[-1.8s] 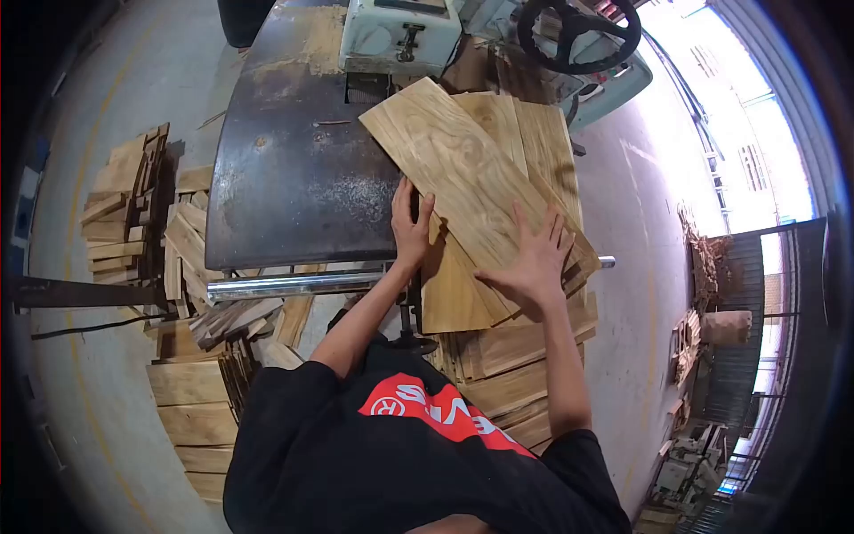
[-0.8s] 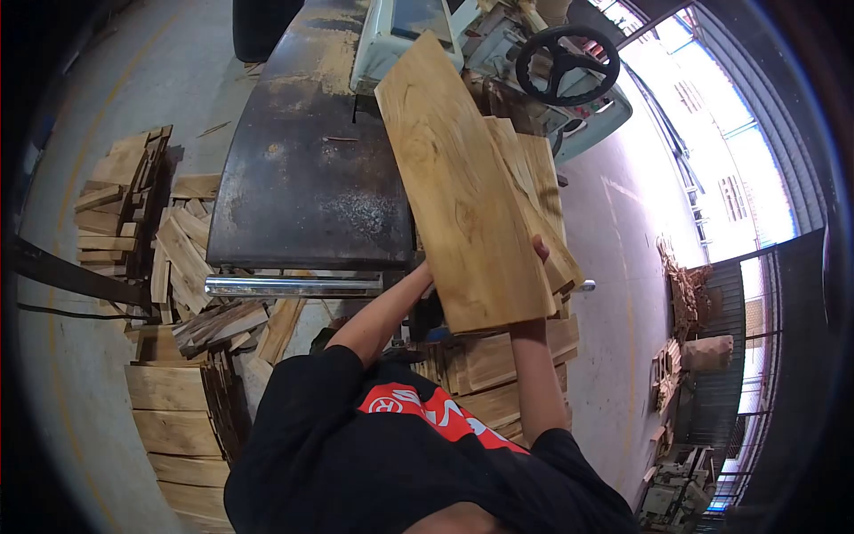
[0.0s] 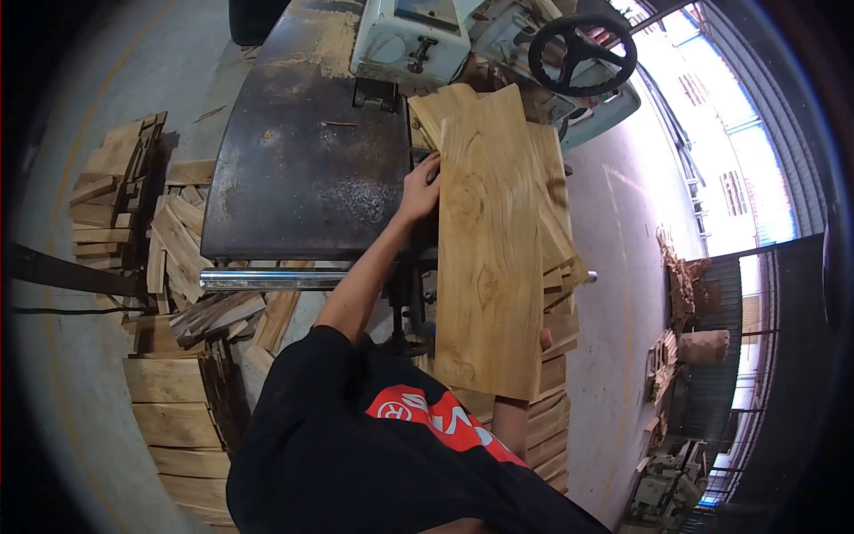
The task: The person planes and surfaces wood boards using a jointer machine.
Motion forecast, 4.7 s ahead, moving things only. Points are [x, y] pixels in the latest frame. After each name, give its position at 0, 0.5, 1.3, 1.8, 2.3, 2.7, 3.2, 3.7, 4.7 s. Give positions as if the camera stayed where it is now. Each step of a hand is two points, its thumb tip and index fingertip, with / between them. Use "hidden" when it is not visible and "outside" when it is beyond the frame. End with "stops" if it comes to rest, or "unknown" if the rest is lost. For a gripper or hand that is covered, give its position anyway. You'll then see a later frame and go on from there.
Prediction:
wide knotty wooden board: [488, 247] [450, 233] [350, 206] [348, 266] [373, 201] [364, 181] [358, 175] [369, 158] [364, 104]
left hand: [450, 173]/[443, 154] [406, 166]/[400, 146] [460, 192]/[432, 161] [460, 192]/[430, 160] [457, 191]/[431, 162] [459, 191]/[428, 163] [459, 188]/[429, 161] [459, 190]/[430, 163] [464, 201]/[429, 163]
right hand: [551, 334]/[516, 300] [504, 325]/[474, 300] [396, 242]/[371, 230] [379, 325]/[356, 317] [404, 253]/[401, 239] [349, 255]/[397, 209] [307, 248]/[310, 193] [316, 212]/[343, 158] [320, 138]/[337, 106]

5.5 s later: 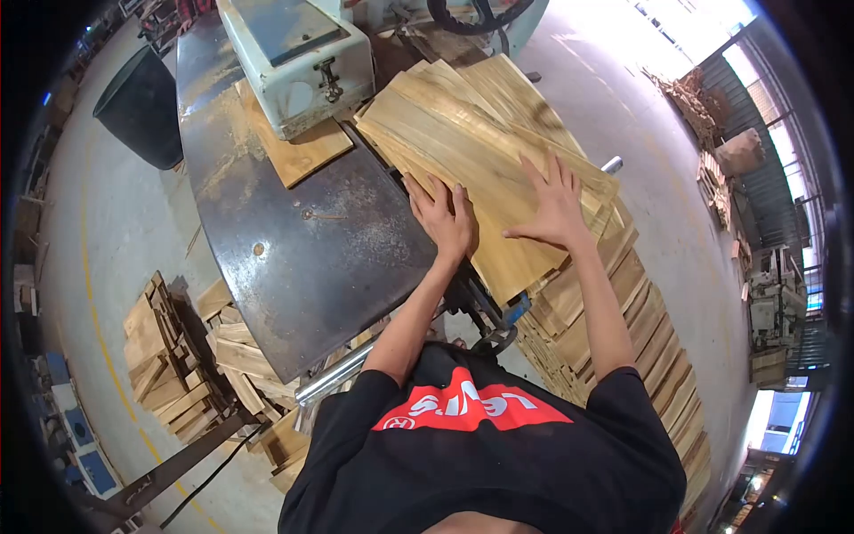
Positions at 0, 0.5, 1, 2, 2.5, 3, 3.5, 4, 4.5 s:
pale bark-edged wooden board: [483, 150] [483, 137] [416, 206] [307, 249] [339, 216] [345, 205] [337, 177] [326, 165] [319, 159]
left hand: [459, 189]/[433, 172] [451, 188]/[424, 169] [449, 239]/[410, 217] [465, 191]/[426, 169] [466, 191]/[428, 169] [469, 192]/[430, 168] [471, 191]/[432, 163] [473, 191]/[432, 163] [461, 192]/[423, 171]
right hand: [510, 232]/[526, 155] [519, 212]/[538, 150] [487, 193]/[434, 201] [286, 323]/[264, 278] [344, 284]/[320, 240] [342, 264]/[329, 214] [329, 241]/[317, 193] [308, 210]/[303, 167] [421, 153]/[437, 113]

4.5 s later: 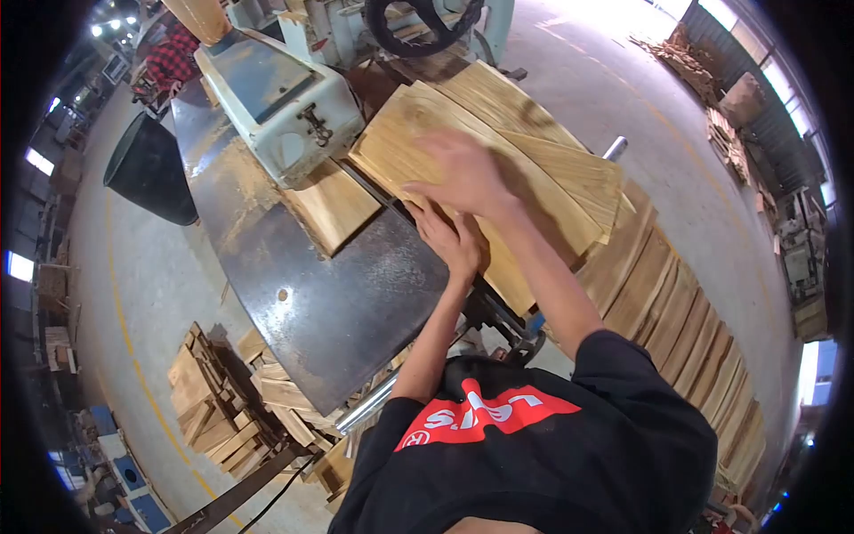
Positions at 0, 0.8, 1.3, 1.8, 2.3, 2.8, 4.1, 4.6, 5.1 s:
wide golden wooden board: [480, 180] [456, 194] [455, 204] [388, 287] [321, 335] [358, 313] [328, 216] [294, 206] [264, 238]
left hand: [462, 211]/[421, 197] [433, 217]/[405, 208] [418, 228]/[392, 226] [344, 299]/[350, 289] [325, 344]/[307, 318] [416, 395]/[349, 374] [390, 303]/[325, 278] [355, 270]/[293, 260] [340, 261]/[290, 263]
right hand: [410, 184]/[417, 141] [476, 194]/[487, 173] [497, 205]/[506, 189] [421, 276]/[429, 253] [402, 381]/[382, 324] [439, 323]/[422, 293] [372, 249]/[369, 237] [335, 218]/[335, 207] [418, 300]/[405, 270]

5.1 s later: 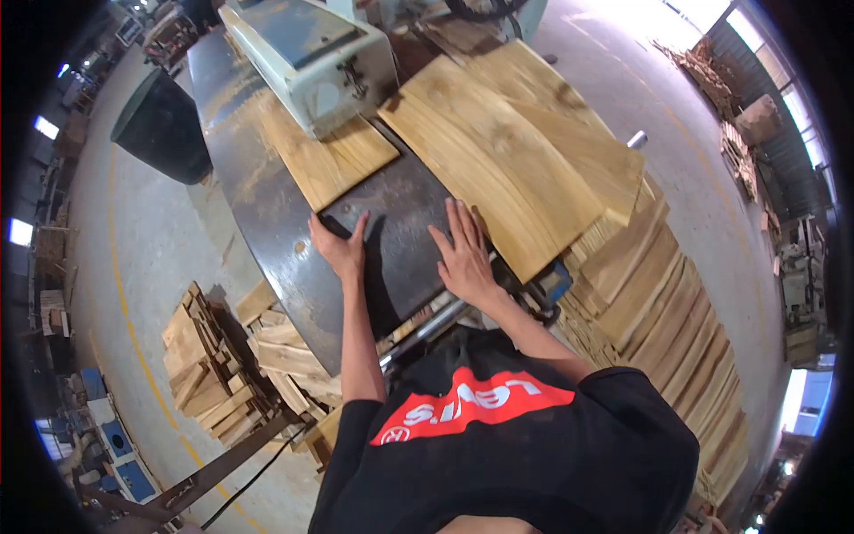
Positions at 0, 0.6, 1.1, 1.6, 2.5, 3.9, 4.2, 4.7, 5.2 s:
wide grained wooden board: [494, 163] [489, 177] [405, 261] [404, 268] [383, 198] [303, 163] stops
narrow wooden board: [590, 154] [590, 154] [590, 154] [590, 154] [590, 154] [590, 154] [505, 139] [515, 186] [478, 267]
left hand: [365, 215]/[312, 213] [362, 227]/[324, 220] [461, 347]/[405, 301] [430, 354]/[372, 327] [427, 280]/[358, 256] [373, 220]/[312, 210] [367, 217]/[316, 211] [447, 301]/[422, 283] [510, 356]/[437, 323]
right hand: [445, 259]/[435, 226] [497, 268]/[488, 238] [493, 296]/[460, 244] [481, 285]/[468, 258] [421, 223]/[413, 212] [511, 182]/[516, 116] [546, 198]/[547, 129] [521, 190]/[515, 193] [507, 227]/[439, 258]

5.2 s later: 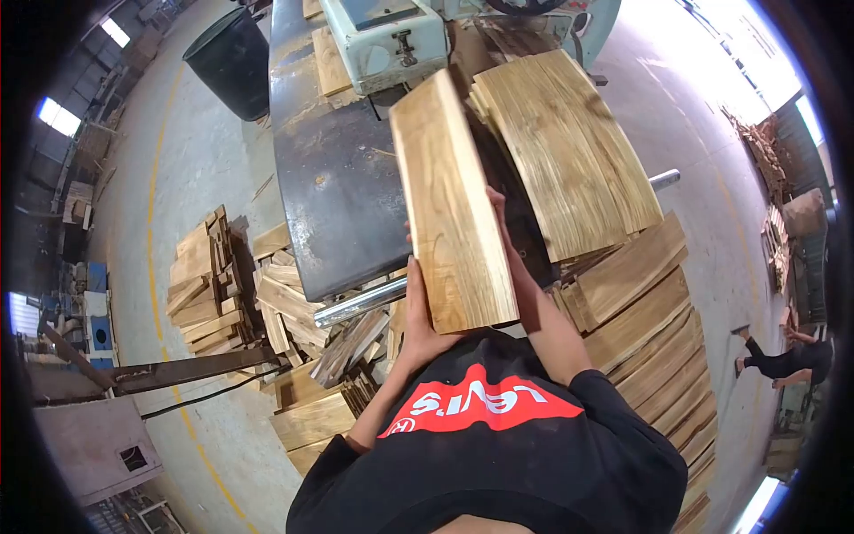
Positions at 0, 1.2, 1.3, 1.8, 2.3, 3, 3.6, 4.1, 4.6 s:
narrow wooden board: [451, 203] [418, 127] [411, 112] [370, 73] [354, 56] [356, 37] stops
rough streaked wooden board: [563, 150] [563, 150] [563, 150] [563, 150] [563, 150] [563, 150] [563, 139] [527, 137] [410, 181]
left hand: [473, 322]/[408, 260] [447, 240]/[405, 196] [441, 229]/[400, 187] [428, 198]/[385, 159] [419, 181]/[378, 144] [410, 189]/[379, 164] unknown
right hand: [490, 181]/[424, 196] [431, 197]/[435, 175] [427, 184]/[429, 165] [417, 155]/[417, 143] [408, 139]/[408, 127] [544, 142]/[579, 108] [546, 146]/[584, 132] [539, 116]/[549, 88] [426, 145]/[437, 123]

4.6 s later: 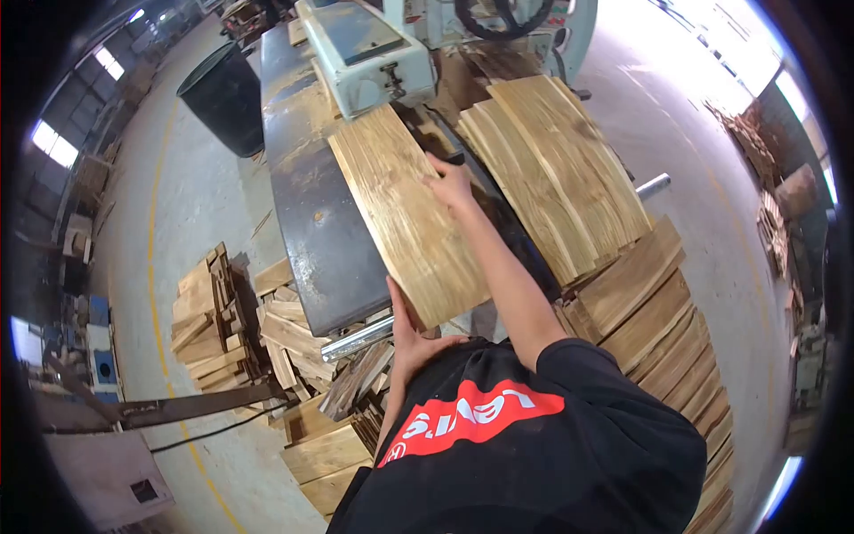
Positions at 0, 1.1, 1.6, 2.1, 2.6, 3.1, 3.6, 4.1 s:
rough streaked wooden board: [407, 214] [407, 201] [399, 188] [383, 143] [375, 118] [361, 90] [329, 92] [306, 86]
left hand: [465, 338]/[391, 276] [463, 317]/[414, 272] [456, 315]/[413, 268] [434, 268]/[389, 221] [425, 252]/[382, 209] [403, 211]/[362, 175] [396, 198]/[353, 177] [394, 196]/[355, 177]
right hand: [420, 177]/[429, 154] [450, 278]/[445, 251] [449, 270]/[443, 246] [424, 221]/[420, 201] [416, 207]/[413, 189] [396, 169]/[396, 160] [396, 165]/[398, 152] [541, 193]/[585, 155]

